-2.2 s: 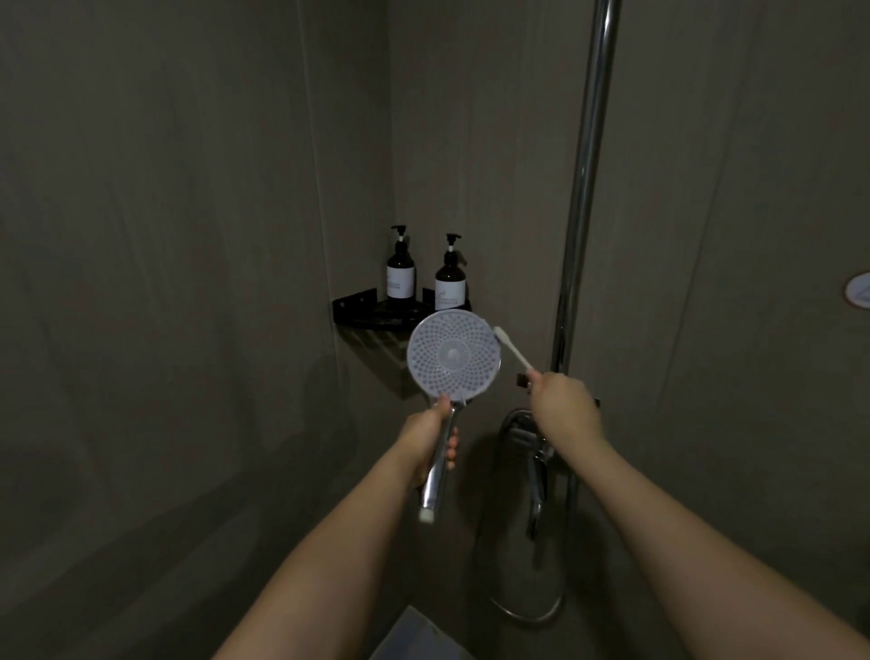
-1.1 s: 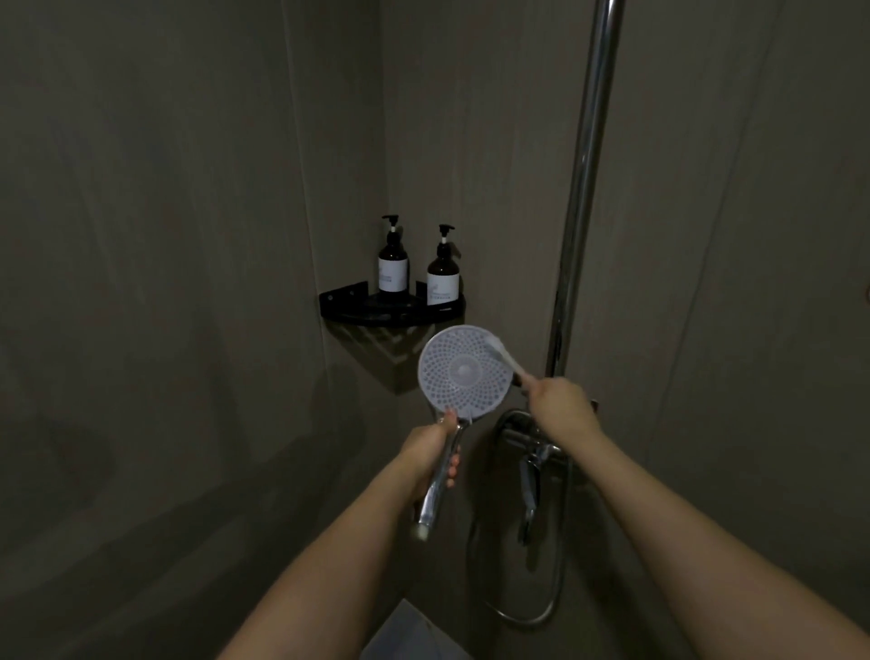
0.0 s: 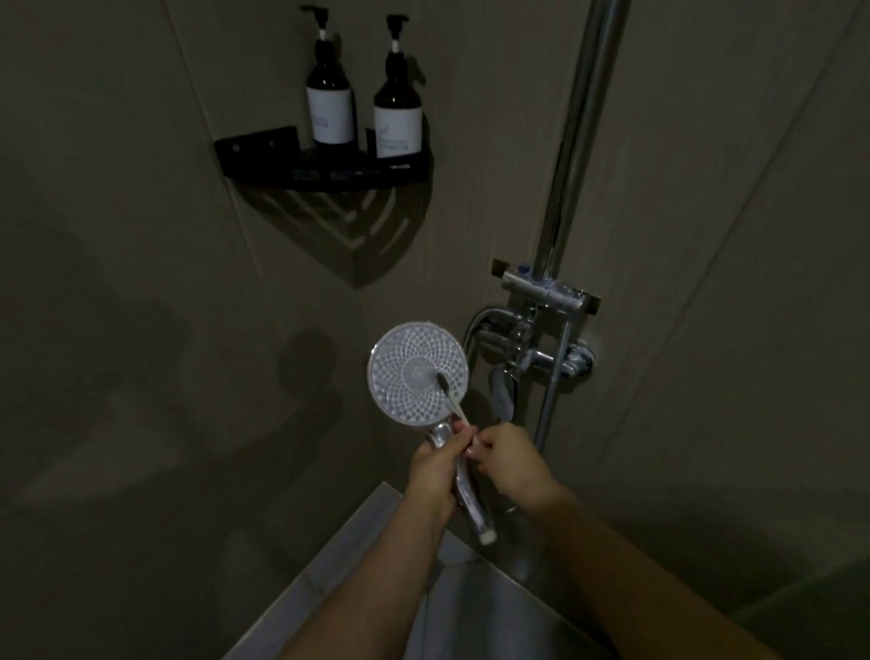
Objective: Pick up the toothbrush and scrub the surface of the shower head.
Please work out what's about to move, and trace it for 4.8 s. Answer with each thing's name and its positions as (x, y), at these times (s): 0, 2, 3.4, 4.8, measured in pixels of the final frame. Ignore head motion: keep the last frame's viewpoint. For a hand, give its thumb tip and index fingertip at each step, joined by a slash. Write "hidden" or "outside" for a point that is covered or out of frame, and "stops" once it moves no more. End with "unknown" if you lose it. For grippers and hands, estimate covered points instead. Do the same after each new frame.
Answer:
round chrome handheld shower head: (423, 388) (422, 409) (432, 451) (438, 468)
white toothbrush: (461, 414) (469, 426) (477, 466) hidden
left hand: (474, 434)/(473, 429) (473, 454)/(470, 449) (479, 488)/(475, 485) (479, 514)/(482, 506)
right hand: (470, 450)/(468, 467) (511, 335)/(538, 326) (505, 405)/(501, 408) unknown

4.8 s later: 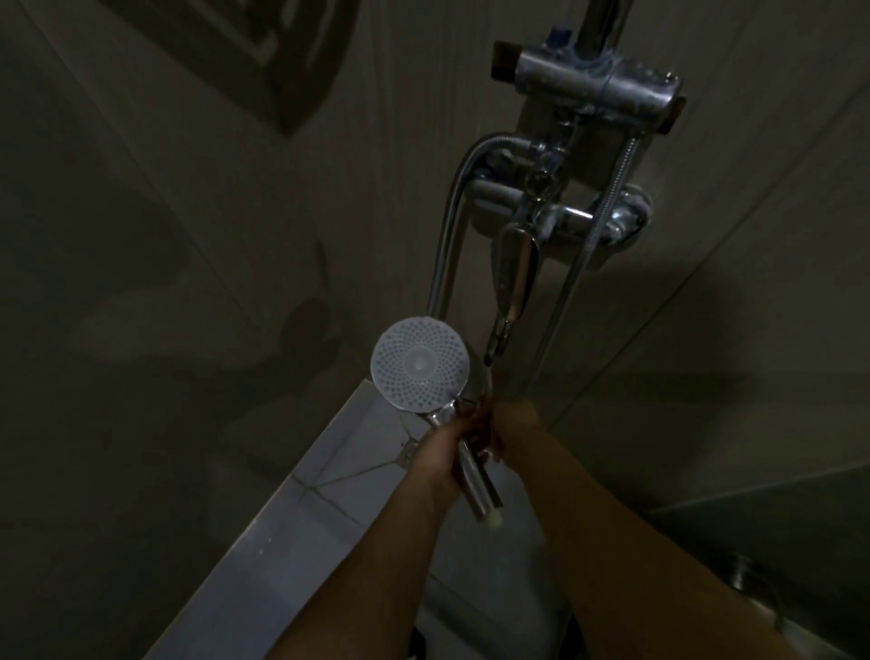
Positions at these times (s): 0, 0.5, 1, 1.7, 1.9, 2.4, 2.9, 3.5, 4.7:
round chrome handheld shower head: (424, 378) (416, 381) (372, 360) (316, 130) (250, 17) outside outside outside outside
white toothbrush: hidden (502, 386) (465, 327) (298, 107) outside outside outside outside outside
left hand: (479, 429)/(484, 420) (464, 434)/(470, 426) (431, 406)/(436, 395) (399, 227)/(377, 243) (370, 177)/(334, 193) (370, 74)/(295, 79) (325, 42)/(238, 36) (292, 71)/(209, 68) (259, 81)/(153, 84)

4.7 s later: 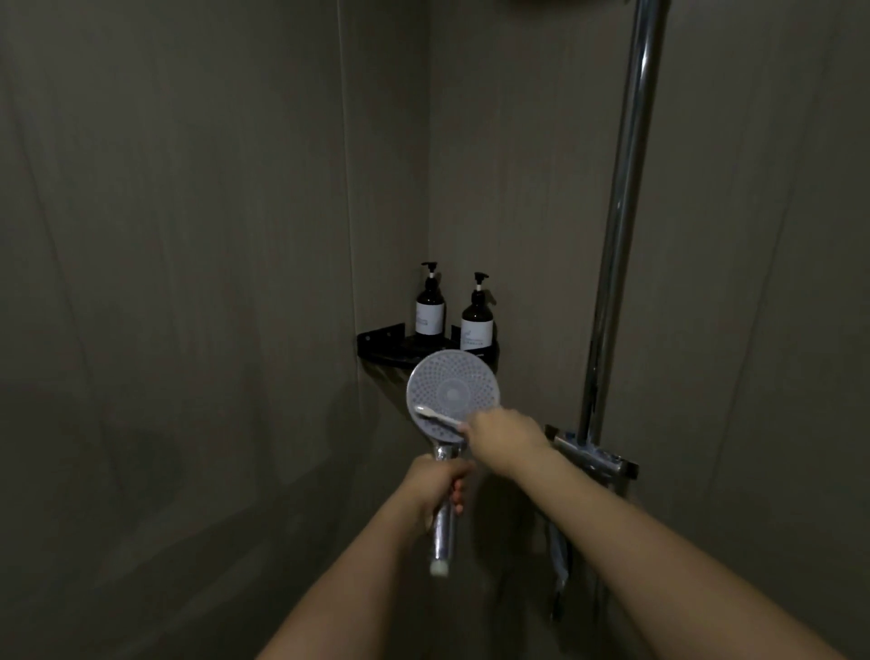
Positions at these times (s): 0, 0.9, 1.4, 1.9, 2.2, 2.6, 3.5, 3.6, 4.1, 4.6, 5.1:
round chrome handheld shower head: (451, 408) (433, 414) (428, 415) (432, 407) (428, 407) (428, 396) (429, 386) (435, 391) (430, 386) (420, 388) (431, 397)
white toothbrush: (450, 422) (443, 427) (501, 423) (471, 435) (466, 492) (456, 468) (460, 502) (466, 447) (469, 535) (459, 551) (498, 378)
left hand: (473, 469)/(462, 476) (458, 478)/(449, 481) (450, 477)/(440, 478) (410, 419)/(454, 466) (399, 416)/(450, 450) (398, 410)/(451, 446) (410, 399)/(444, 440) (413, 402)/(451, 441) (401, 394)/(442, 441) (395, 398)/(437, 444) (406, 408)/(445, 455)
right hand: (472, 423)/(477, 426) (459, 427)/(471, 432) (510, 427)/(520, 440) (481, 440)/(488, 470) (478, 488)/(497, 512) (467, 467)/(482, 492) (472, 498)/(484, 520) (478, 449)/(490, 468) (477, 523)/(498, 526) (462, 532)/(477, 522) (507, 386)/(516, 414)

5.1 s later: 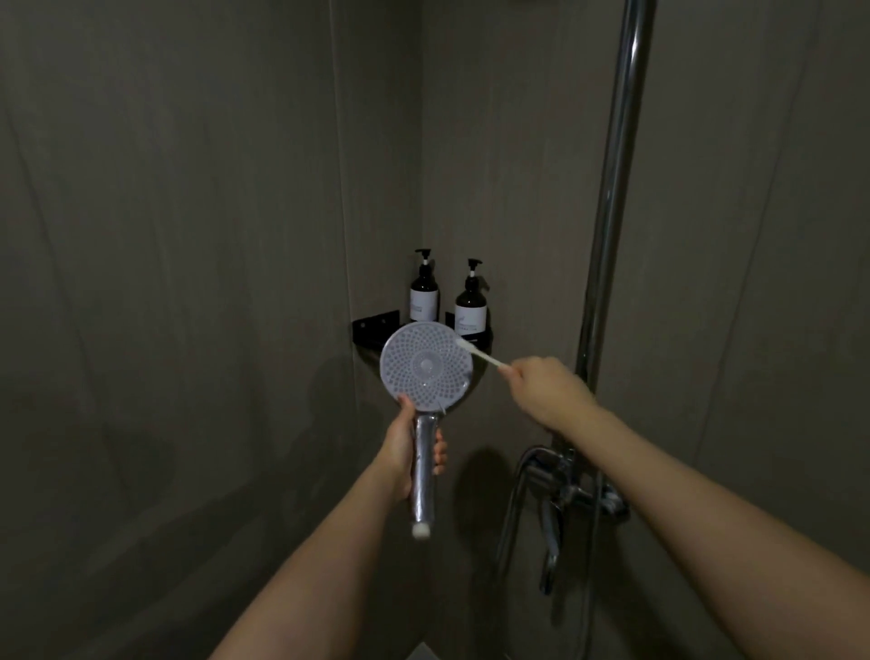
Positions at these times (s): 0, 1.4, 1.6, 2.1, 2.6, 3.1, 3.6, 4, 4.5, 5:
round chrome handheld shower head: (426, 380) (448, 384) (441, 396) (437, 403) (433, 400) (420, 400) (395, 394) (373, 342) (362, 283) (362, 286)
white toothbrush: (491, 359) (469, 415) (482, 392) (463, 422) (453, 415) (484, 412) (448, 417) (449, 330) (425, 335) (407, 339)
left hand: (401, 391)/(440, 435) (424, 398)/(455, 450) (419, 407)/(447, 457) (415, 414)/(438, 465) (413, 415)/(437, 465) (400, 412)/(425, 461) (376, 407)/(403, 457) (363, 355)/(390, 388) (350, 294)/(368, 323) (350, 295)/(365, 326)
right hand: (500, 367)/(509, 395) (483, 418)/(493, 429) (499, 404)/(504, 413) (480, 428)/(487, 434) (467, 422)/(475, 434) (497, 418)/(503, 430) (461, 415)/(471, 427) (470, 346)/(464, 353) (428, 311)/(426, 313) (417, 341)/(425, 339)

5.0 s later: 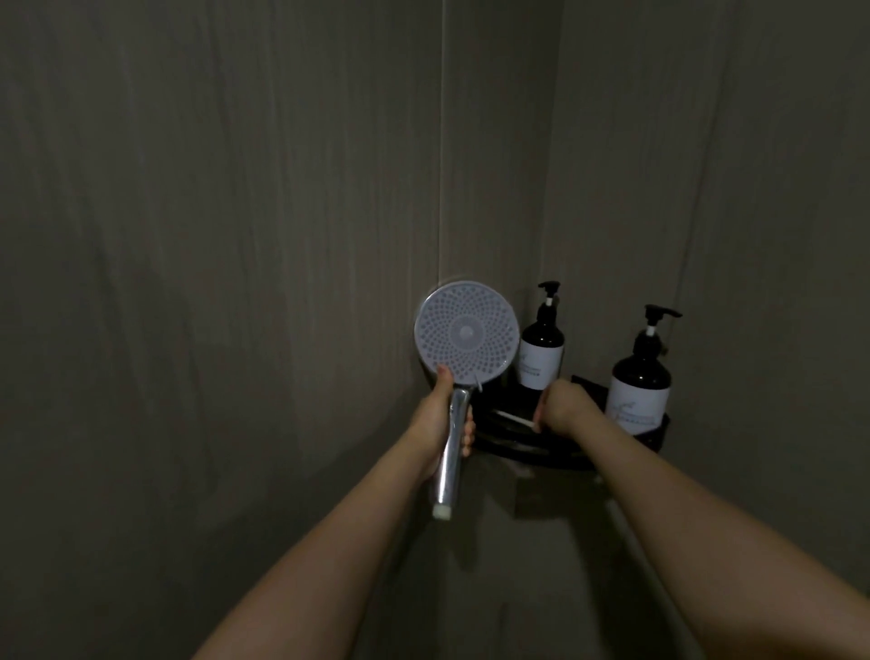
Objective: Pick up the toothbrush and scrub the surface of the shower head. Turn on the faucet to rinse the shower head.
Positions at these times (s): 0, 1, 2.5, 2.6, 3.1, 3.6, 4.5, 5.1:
round chrome handheld shower head: (465, 347) outside outside outside outside outside outside outside
white toothbrush: (519, 420) (621, 481) hidden hidden hidden hidden hidden hidden
left hand: (445, 362)/(470, 415) outside outside outside outside outside outside outside
right hand: (540, 429)/(547, 422) outside outside outside outside outside outside outside

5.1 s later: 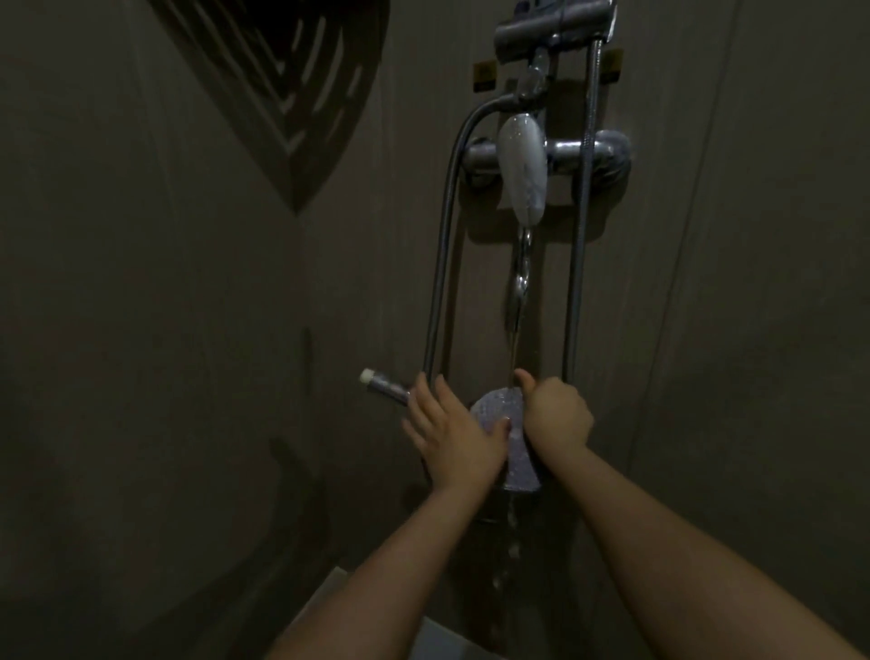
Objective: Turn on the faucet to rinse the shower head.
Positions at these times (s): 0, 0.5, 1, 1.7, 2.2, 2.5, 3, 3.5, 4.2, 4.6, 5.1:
round chrome handheld shower head: (502, 429) (489, 425) (494, 437) (471, 449) (432, 416) (451, 436) (497, 414) (493, 417) (494, 423) (488, 415) (478, 402)
left hand: (504, 413)/(438, 372) (474, 418)/(471, 421) (501, 443)/(493, 444) (462, 445)/(453, 432) (440, 393)/(426, 385) (449, 392)/(434, 396) (475, 415)/(472, 412) (526, 403)/(484, 357) (438, 399)/(452, 408) (433, 397)/(448, 411) (468, 380)/(428, 354)
right hand: (522, 368)/(537, 404) (497, 382)/(509, 394) (500, 401)/(519, 400) (494, 404)/(522, 385) (501, 453)/(513, 434) (497, 488)/(529, 490) (526, 473)/(552, 506) (534, 474)/(566, 486) (532, 469)/(558, 502) (531, 460)/(558, 480) (519, 438)/(553, 450)

